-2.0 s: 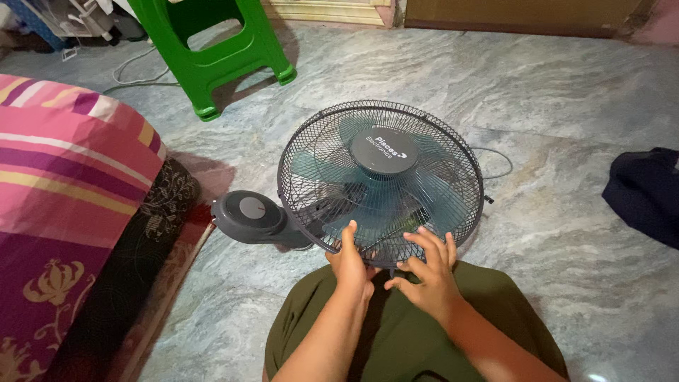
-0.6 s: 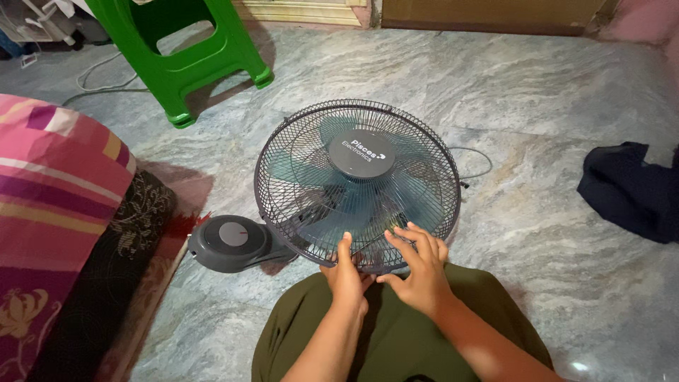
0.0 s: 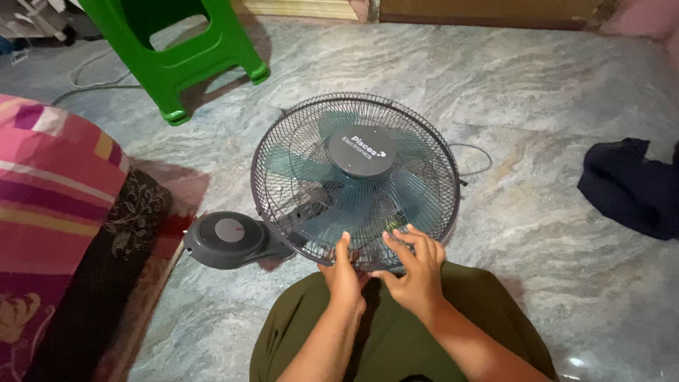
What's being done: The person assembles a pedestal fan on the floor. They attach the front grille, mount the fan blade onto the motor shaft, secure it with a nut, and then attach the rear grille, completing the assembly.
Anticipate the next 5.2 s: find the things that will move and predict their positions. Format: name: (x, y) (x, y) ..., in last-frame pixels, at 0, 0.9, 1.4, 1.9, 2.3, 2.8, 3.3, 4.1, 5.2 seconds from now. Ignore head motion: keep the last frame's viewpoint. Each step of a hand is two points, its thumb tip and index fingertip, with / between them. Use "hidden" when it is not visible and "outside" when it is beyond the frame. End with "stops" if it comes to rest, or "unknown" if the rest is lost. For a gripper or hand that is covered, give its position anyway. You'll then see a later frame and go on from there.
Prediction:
gray electric fan with teal blades: (352, 181) (350, 179) (351, 180) (346, 185) (346, 174) (348, 170) (351, 168) (343, 171) (341, 174)
left hand: (345, 236)/(333, 242) (323, 227)/(319, 231) (283, 205)/(291, 214) (351, 262)/(335, 262) (365, 226)/(343, 229) (360, 219)/(337, 227) (363, 225)/(336, 226) (366, 226)/(343, 223) (364, 229)/(346, 230)
right hand: (374, 273)/(386, 236) (450, 208)/(459, 198) (446, 222)/(441, 221) (431, 242)/(430, 239) (418, 244)/(419, 238) (412, 249)/(413, 238) (402, 251)/(413, 239) (413, 242)/(413, 228) (404, 244)/(407, 235)

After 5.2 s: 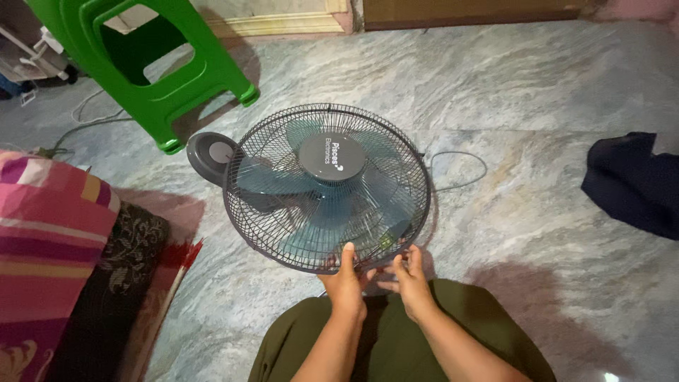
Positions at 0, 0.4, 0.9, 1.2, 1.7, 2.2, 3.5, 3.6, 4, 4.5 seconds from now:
gray electric fan with teal blades: (326, 188) (326, 192) (322, 211) (320, 212) (324, 211) (322, 209) (320, 192) (316, 192) (313, 190) (318, 187)
left hand: (350, 246)/(334, 247) (330, 259)/(322, 258) (329, 279)/(330, 275) unknown
right hand: (397, 256)/(401, 246) (426, 239)/(431, 233) (430, 189)/(441, 178) (417, 184)/(430, 170) (402, 191)/(424, 159) (407, 188)/(424, 163) (399, 181)/(424, 159) (398, 184)/(421, 162) (400, 187)/(417, 170) (396, 187)/(420, 161)

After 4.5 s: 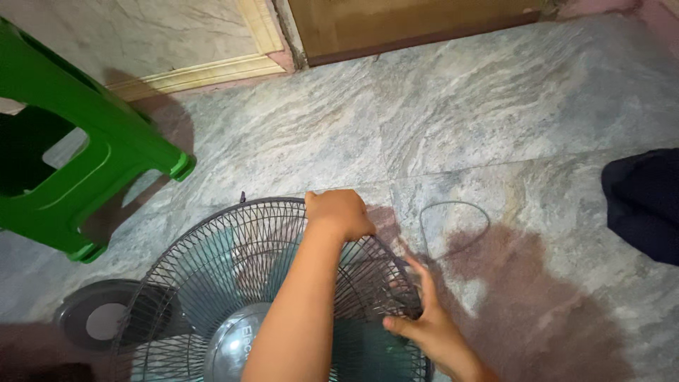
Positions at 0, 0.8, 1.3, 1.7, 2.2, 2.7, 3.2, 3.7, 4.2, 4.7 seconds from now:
gray electric fan with teal blades: (267, 342) (261, 352) (258, 349) (260, 353) (255, 357) (253, 368) (266, 356) (295, 338) (310, 331) (317, 337)
left hand: (367, 232)/(355, 224) (363, 227)/(348, 213) (362, 222)/(346, 213) (366, 223)/(351, 211) (364, 224)/(351, 215) (362, 222)/(351, 211) (365, 217)/(353, 205) (212, 225)/(209, 221) (222, 231)/(216, 225) (218, 229)/(210, 225)
right hand: (381, 316)/(405, 256) (391, 305)/(403, 258) (384, 297)/(405, 251) (408, 252)/(380, 265) (406, 252)/(380, 266) (409, 257)/(375, 269) (406, 256)/(388, 275) (414, 248)/(407, 243) (273, 197)/(249, 194) (268, 195)/(255, 195)

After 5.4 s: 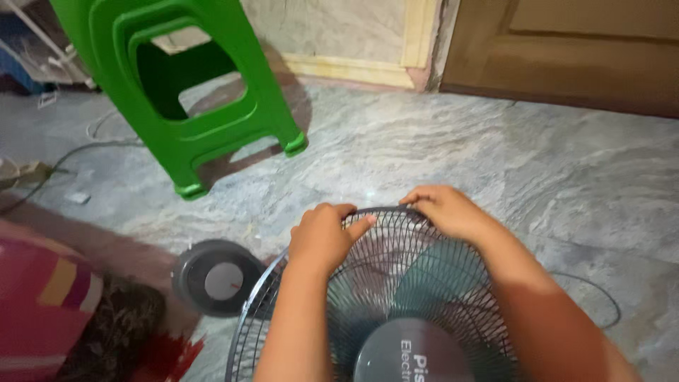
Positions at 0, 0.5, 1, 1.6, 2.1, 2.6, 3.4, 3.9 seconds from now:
left hand: (377, 221)/(355, 213) (383, 222)/(360, 215) (378, 218)/(358, 212) (381, 218)/(358, 213) (378, 248)/(355, 214) outside/(374, 325) outside outside
right hand: (416, 202)/(407, 202) (424, 207)/(410, 211) (418, 202)/(406, 203) (421, 200)/(415, 209) (415, 261)/(412, 225) (430, 367)/(436, 314) outside outside

